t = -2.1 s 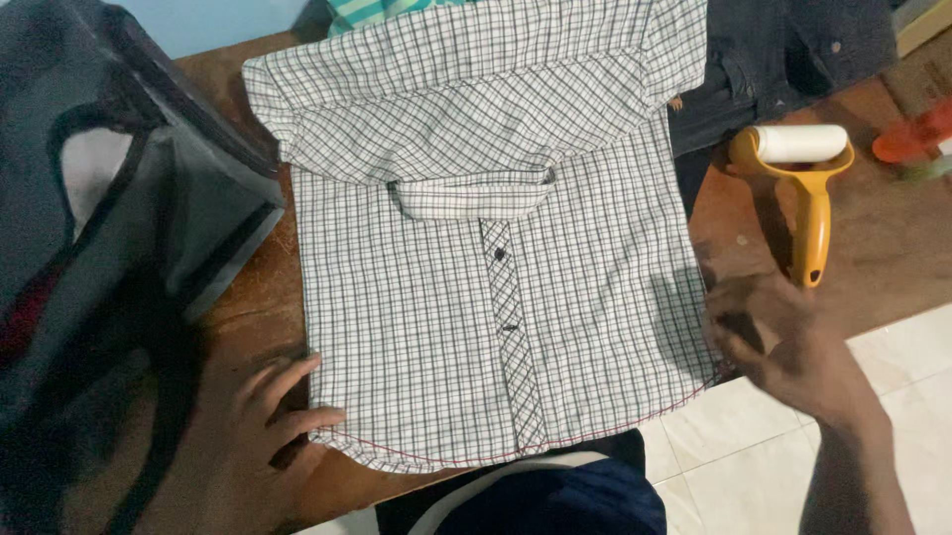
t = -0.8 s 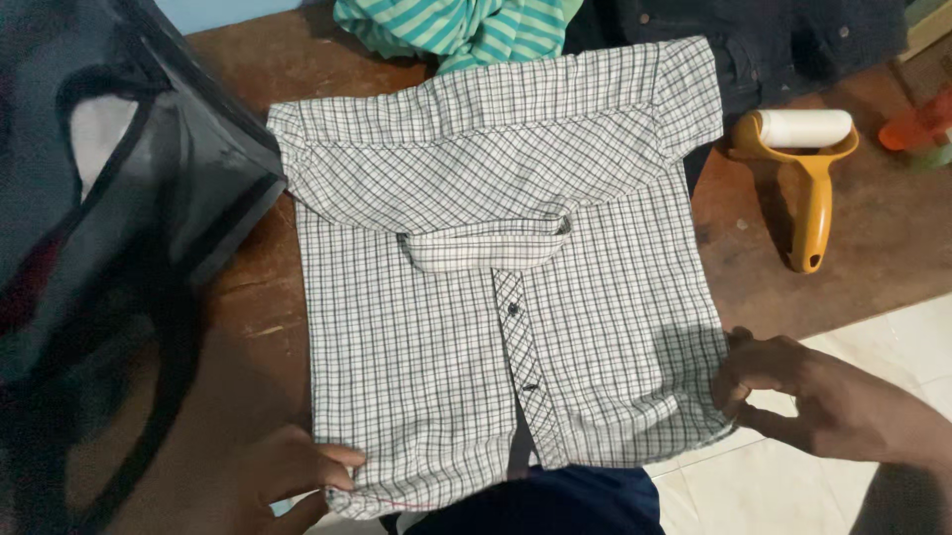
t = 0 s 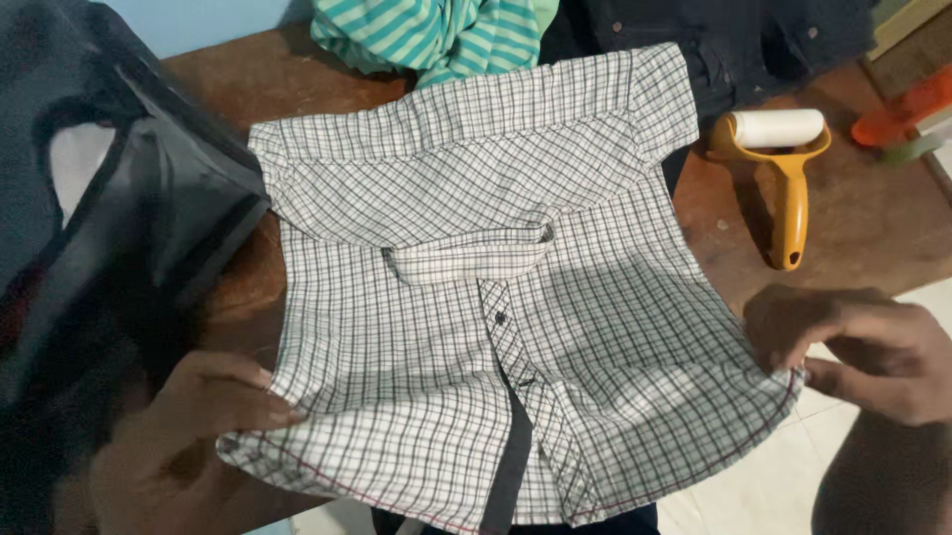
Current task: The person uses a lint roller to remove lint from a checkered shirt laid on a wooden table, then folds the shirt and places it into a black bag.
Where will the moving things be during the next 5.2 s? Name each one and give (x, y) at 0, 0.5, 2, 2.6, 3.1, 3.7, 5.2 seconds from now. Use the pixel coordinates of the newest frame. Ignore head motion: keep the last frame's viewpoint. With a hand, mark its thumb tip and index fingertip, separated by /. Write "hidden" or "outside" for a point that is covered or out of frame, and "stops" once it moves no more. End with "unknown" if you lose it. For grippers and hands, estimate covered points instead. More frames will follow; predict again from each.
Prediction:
white checkered shirt: (491, 294) (470, 185) (494, 177) (482, 170) (496, 243) (519, 286) (547, 281)
yellow-handled lint roller: (782, 160) (782, 160) (782, 160) (782, 160) (782, 160) (782, 160) (758, 178)
left hand: (258, 415)/(272, 392) (186, 62)/(191, 67) (373, 100)/(347, 58) (322, 309)/(322, 274) (324, 386)/(327, 368) (445, 294)/(413, 235) (576, 279)/(565, 222)
right hand: (802, 378)/(792, 367) outside (651, 53)/(670, 36) (635, 261)/(620, 219) (656, 320)/(651, 302) (584, 282)/(593, 213) (755, 228)/(747, 201)

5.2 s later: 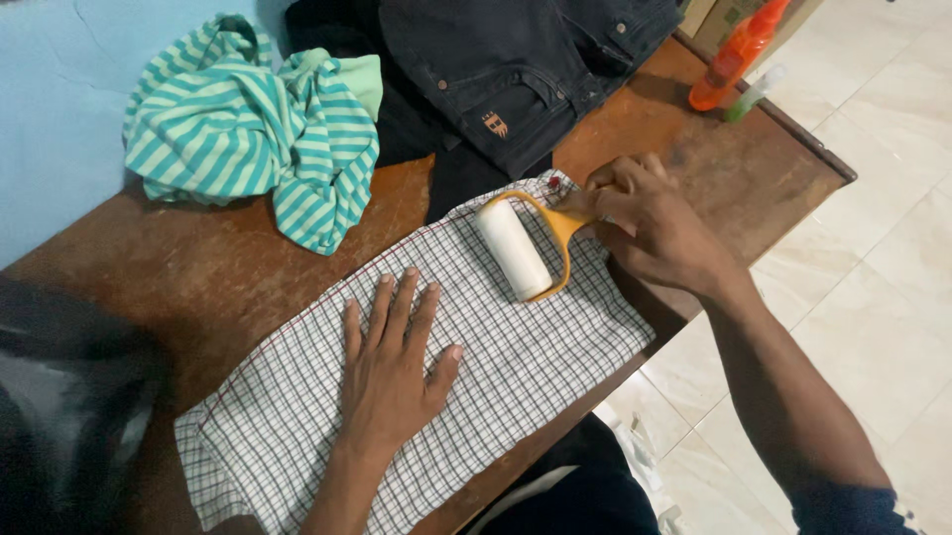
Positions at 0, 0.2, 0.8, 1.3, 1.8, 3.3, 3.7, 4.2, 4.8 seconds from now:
white checkered shirt: (431, 357) (431, 361) (425, 362) (423, 371) (414, 376) (408, 369) (402, 366) stops
yellow-handled lint roller: (547, 233) (591, 201) (576, 204) (537, 217) (485, 229) (458, 297) (470, 357) (516, 354) (560, 327)
left hand: (458, 346)/(431, 290) (457, 346)/(430, 290) (457, 348)/(430, 291) (424, 336)/(397, 292) (380, 338)/(348, 299) (389, 340)/(368, 293) (418, 350)/(401, 303) (426, 352)/(402, 303) (517, 396)/(470, 316)
right hand: (602, 237)/(585, 214) (629, 205)/(607, 172) (624, 196)/(585, 173) (566, 193)/(565, 181) (524, 210)/(513, 196) (514, 281)/(501, 257) (530, 340)/(518, 321) (566, 347)/(554, 326) (598, 316)/(587, 293)

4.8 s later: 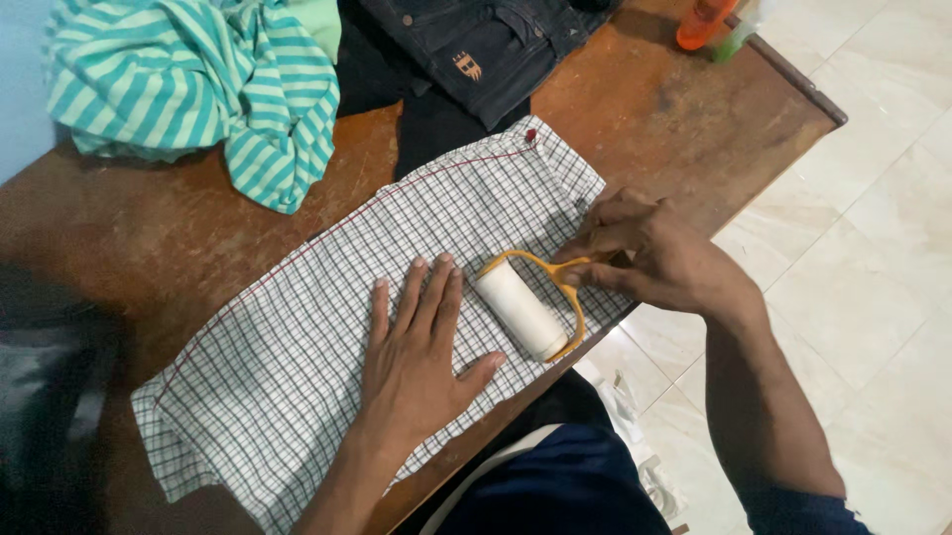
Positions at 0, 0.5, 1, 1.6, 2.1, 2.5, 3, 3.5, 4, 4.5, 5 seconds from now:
white checkered shirt: (379, 327) (385, 332) (367, 335) (363, 340) (350, 348) (352, 356) (331, 372) (324, 376) (325, 375) (315, 388) (346, 369)
yellow-handled lint roller: (550, 287) (545, 241) (499, 305) (417, 365) (400, 386) (385, 402) (327, 447) (287, 414) (260, 367) (268, 334) (328, 277)
left hand: (503, 359)/(454, 276) (503, 358)/(453, 277) (402, 369)/(377, 319) (269, 460)/(233, 409) (224, 478)/(181, 432) (192, 486)/(140, 452) (103, 534)/(60, 515) outside/(58, 516) (120, 531)/(64, 512) (189, 531)/(121, 497) (218, 495)/(181, 457)
right hand: (590, 275)/(579, 251) (574, 233)/(570, 210) (541, 296)/(512, 279) (442, 367)/(396, 355) (409, 393)/(371, 386) (387, 414)/(359, 402) (330, 468)/(297, 451) (272, 438)/(244, 422) (246, 393)/(215, 373) (245, 348)/(220, 335) (314, 283)/(300, 265)

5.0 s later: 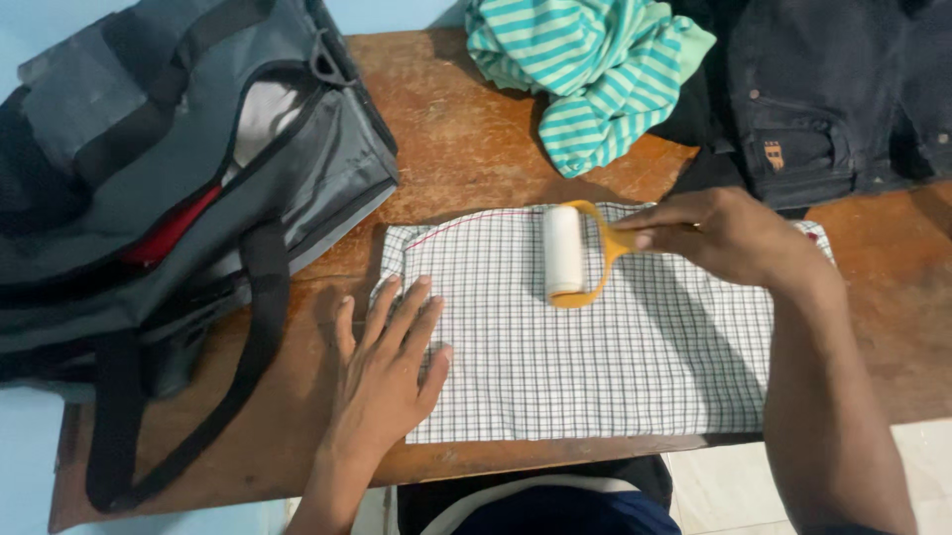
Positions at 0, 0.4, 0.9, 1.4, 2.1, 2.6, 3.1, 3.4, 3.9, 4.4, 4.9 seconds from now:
white checkered shirt: (602, 324) (606, 321) (597, 324) (593, 319) (600, 319) (596, 314) (609, 317) (597, 311) (549, 322) (646, 331) (660, 326)
yellow-handled lint roller: (599, 247) (581, 240) (573, 245) (588, 257) (584, 321) (643, 113) (631, 123) stops
left hand: (448, 349)/(436, 304) (494, 294)/(475, 235) (497, 306)/(472, 242) (509, 302)/(481, 243) (486, 295)/(464, 238) (415, 319)/(353, 276) (431, 285)/(400, 274) (416, 283)/(404, 257) (420, 306)/(368, 222) (751, 388)/(723, 280) (646, 439)/(660, 377)
right hand: (633, 245)/(617, 226) (621, 238)/(605, 215) (622, 247)/(606, 224) (639, 260)/(614, 245) (638, 344)/(601, 312) (673, 139)/(680, 111) (597, 279)/(595, 226) (535, 334)/(547, 258) (561, 311)/(537, 257) (810, 279)/(736, 267) (731, 295)/(737, 252)

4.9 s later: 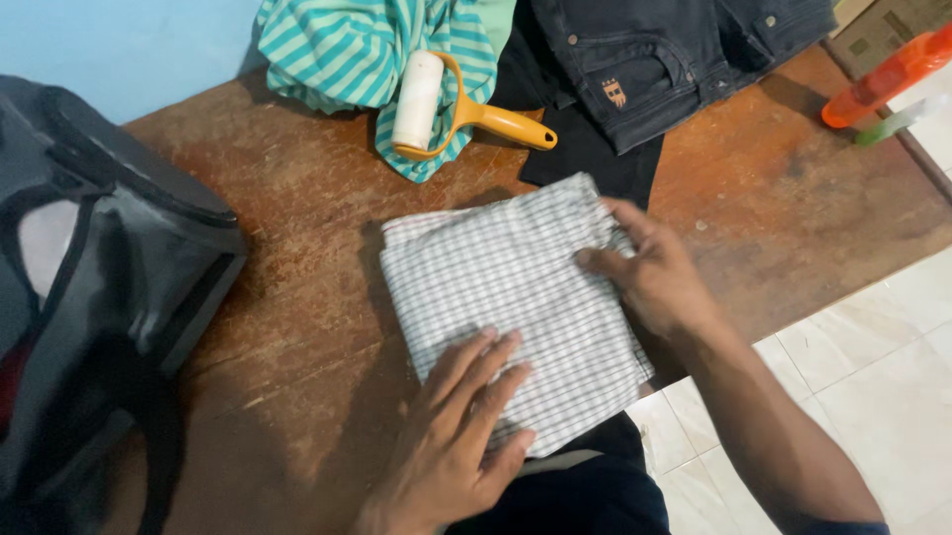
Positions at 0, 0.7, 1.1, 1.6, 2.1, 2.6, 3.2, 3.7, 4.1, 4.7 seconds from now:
white checkered shirt: (516, 312) (524, 306) (518, 307) (510, 299) (482, 299) (476, 300) (469, 304) (456, 309) (457, 308) (461, 297)
yellow-handled lint roller: (457, 113) (457, 113) (457, 113) (457, 113) (457, 113) (457, 113) (457, 113) (430, 107) (453, 169) (493, 222)
left hand: (528, 432)/(523, 366) (544, 412)/(501, 309) (427, 268)/(391, 245) (425, 265)/(401, 234) (448, 428)/(438, 403) (409, 434)/(411, 400) (449, 351)/(405, 277) (424, 346)/(378, 269) (361, 335)/(324, 275) (362, 337)/(332, 281)
right hand: (577, 256)/(572, 210) (596, 238)/(637, 157) (514, 324)/(523, 251) (497, 326)/(504, 253) (465, 322)/(470, 257) (454, 338)/(454, 270) (463, 348)/(491, 222) (474, 138)/(477, 92) (519, 187)/(478, 140) (544, 229)/(511, 192)

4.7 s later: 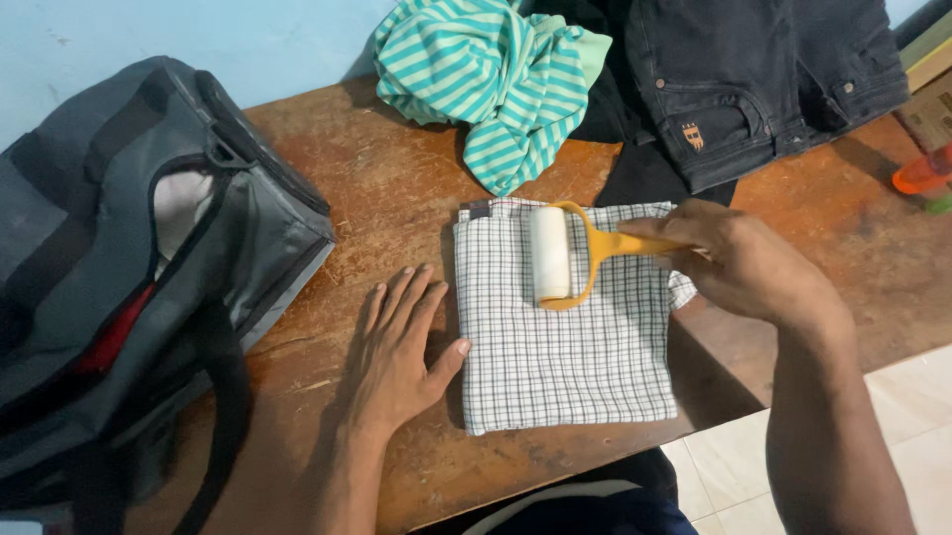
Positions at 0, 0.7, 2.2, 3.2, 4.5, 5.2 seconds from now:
yellow-handled lint roller: (589, 250) (522, 300) (577, 336) (560, 248) (698, 311) (639, 369)
left hand: (462, 340)/(435, 284) (446, 330)/(437, 284) (509, 375)/(497, 302) (506, 359)/(491, 296) (564, 304)/(554, 246) (562, 299)/(548, 246)
right hand: (653, 263)/(625, 225) (601, 320)/(561, 292) (642, 343)/(629, 314) (615, 265)/(611, 242) (788, 331)/(758, 291) (729, 367)/(689, 343)

